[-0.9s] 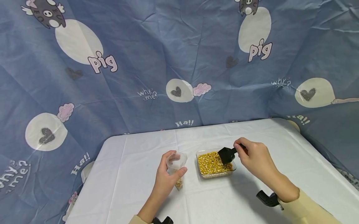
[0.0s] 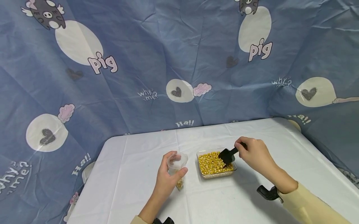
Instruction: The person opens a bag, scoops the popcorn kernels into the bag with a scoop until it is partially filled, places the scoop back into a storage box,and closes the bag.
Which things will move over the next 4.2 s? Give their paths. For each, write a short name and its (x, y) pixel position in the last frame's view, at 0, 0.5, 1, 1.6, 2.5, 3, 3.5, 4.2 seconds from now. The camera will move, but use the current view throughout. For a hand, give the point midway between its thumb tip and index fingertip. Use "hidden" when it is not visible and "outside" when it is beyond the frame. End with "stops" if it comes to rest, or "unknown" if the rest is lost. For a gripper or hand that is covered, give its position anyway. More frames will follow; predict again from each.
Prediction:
right hand: (232, 146) (232, 150) (233, 152) (233, 154) (233, 156) (233, 156) (235, 155) (236, 153)

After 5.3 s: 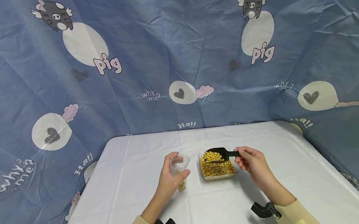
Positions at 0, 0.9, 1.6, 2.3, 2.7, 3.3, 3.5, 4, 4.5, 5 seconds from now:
black plastic scoop: (223, 154) (210, 151) (199, 152) (194, 154) (193, 155) (192, 156) (191, 156) (189, 156) (189, 156) (196, 150)
right hand: (232, 150) (220, 145) (209, 145) (204, 146) (202, 146) (198, 147) (197, 148) (193, 149) (195, 150) (205, 144)

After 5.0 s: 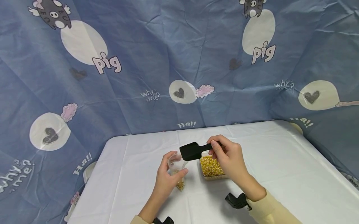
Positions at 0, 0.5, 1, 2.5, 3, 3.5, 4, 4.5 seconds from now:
black plastic scoop: (196, 150) (207, 149) (213, 151) (226, 160) (230, 158) (235, 155) (231, 157) (230, 158)
right hand: (206, 144) (216, 142) (221, 144) (232, 154) (236, 151) (237, 149) (233, 151) (234, 153)

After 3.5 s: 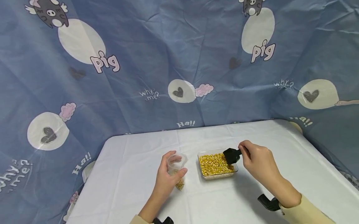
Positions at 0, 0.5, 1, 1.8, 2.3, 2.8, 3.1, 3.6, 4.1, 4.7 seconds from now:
black plastic scoop: (234, 154) (230, 157) (229, 158) (228, 159) (227, 159) (227, 159) (227, 159) (227, 158) stops
right hand: (236, 149) (232, 150) (233, 152) (230, 153) (231, 153) (231, 153) (232, 154) (233, 152) stops

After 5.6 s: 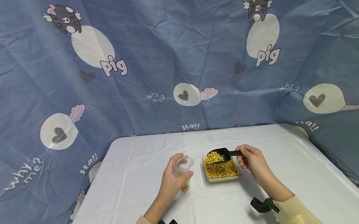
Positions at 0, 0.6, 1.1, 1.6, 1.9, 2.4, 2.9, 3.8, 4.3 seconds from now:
black plastic scoop: (224, 155) (218, 153) (213, 152) (206, 152) (203, 153) (201, 155) (199, 157) (197, 158) (196, 158)
right hand: (234, 149) (228, 146) (223, 144) (216, 144) (212, 145) (210, 147) (208, 148) (205, 149) (203, 149)

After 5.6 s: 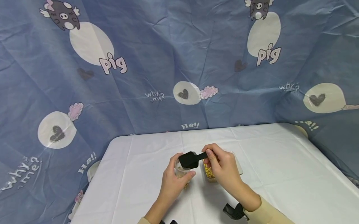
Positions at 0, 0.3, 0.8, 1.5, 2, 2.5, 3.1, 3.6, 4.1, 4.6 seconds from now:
black plastic scoop: (194, 159) (195, 159) (197, 157) (207, 153) (215, 155) (219, 159) (220, 165) (222, 165) (227, 165) (231, 164)
right hand: (200, 152) (201, 153) (204, 151) (216, 147) (224, 149) (228, 152) (227, 157) (229, 158) (235, 158) (239, 157)

